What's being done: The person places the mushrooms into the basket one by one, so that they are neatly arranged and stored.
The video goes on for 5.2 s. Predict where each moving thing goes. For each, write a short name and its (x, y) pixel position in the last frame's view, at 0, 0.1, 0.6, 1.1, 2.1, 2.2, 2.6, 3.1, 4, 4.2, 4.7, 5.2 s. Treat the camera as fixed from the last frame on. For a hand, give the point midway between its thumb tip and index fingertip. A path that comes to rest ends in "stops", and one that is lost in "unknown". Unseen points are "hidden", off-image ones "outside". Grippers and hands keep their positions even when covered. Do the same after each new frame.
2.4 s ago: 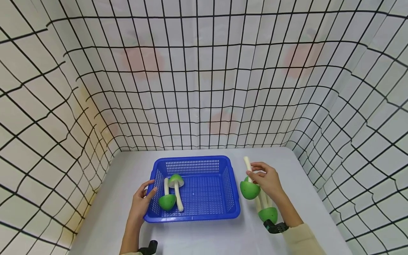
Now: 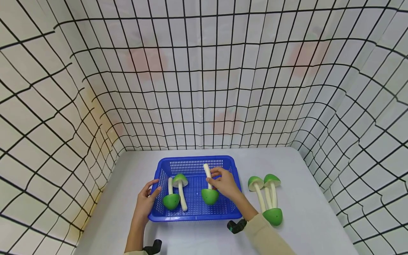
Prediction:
green-capped toy mushroom: (210, 189) (209, 189) (204, 190) (198, 193) (192, 197) (192, 197) (192, 194) (193, 194) (196, 194) (194, 195) stops
right hand: (211, 175) (210, 174) (205, 176) (199, 180) (194, 185) (194, 185) (195, 186) (195, 186) (198, 188) (197, 189) (196, 188) (197, 185)

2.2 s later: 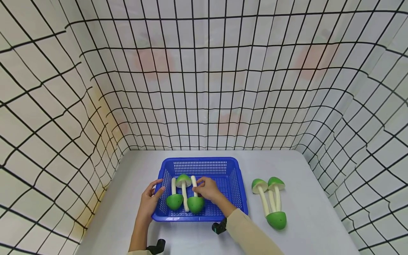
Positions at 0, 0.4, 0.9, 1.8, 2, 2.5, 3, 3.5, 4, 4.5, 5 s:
right hand: (197, 186) (198, 187) (198, 187) (201, 189) (201, 190) (199, 189) (200, 186) (204, 184) (211, 182) (218, 180) (228, 177)

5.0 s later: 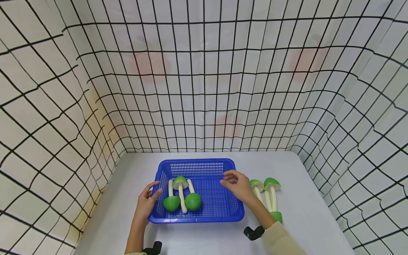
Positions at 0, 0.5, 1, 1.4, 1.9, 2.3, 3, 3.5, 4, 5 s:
green-capped toy mushroom: (273, 191) (273, 191) (273, 191) (273, 191) (273, 191) (273, 191) (275, 191) (277, 187) (276, 180) (260, 169)
right hand: (225, 178) (241, 176) (254, 177) (264, 180) (270, 185) (273, 190) (277, 196) (279, 192) (277, 184) (261, 173)

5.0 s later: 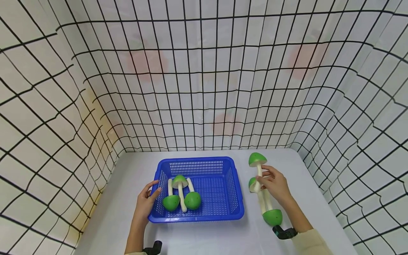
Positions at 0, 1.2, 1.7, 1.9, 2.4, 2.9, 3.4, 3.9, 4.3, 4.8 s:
green-capped toy mushroom: (259, 167) (230, 167) (221, 170) (219, 171) (212, 174) (208, 179) (204, 182) (200, 184) stops
right hand: (261, 171) (232, 170) (222, 173) (220, 175) (214, 177) (210, 182) (206, 185) (203, 188) stops

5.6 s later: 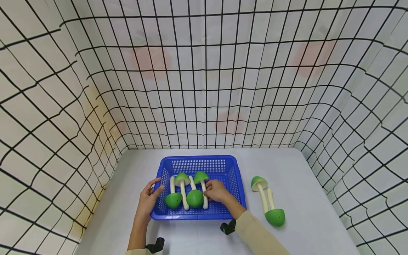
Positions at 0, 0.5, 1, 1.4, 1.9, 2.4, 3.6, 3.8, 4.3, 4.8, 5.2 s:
right hand: (207, 190) (208, 189) (211, 186) (214, 184) (220, 179) (229, 175) (259, 179) (262, 180) (270, 187) (272, 193) (273, 196)

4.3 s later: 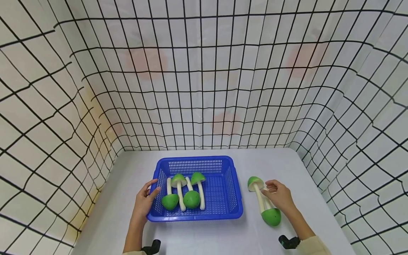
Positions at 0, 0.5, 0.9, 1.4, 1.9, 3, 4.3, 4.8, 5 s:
green-capped toy mushroom: (269, 209) (269, 209) (269, 209) (272, 210) (275, 208) (271, 198) (246, 184) (233, 184) (228, 185)
right hand: (266, 187) (268, 193) (269, 196) (272, 195) (274, 192) (270, 181) (246, 166) (234, 166) (228, 168)

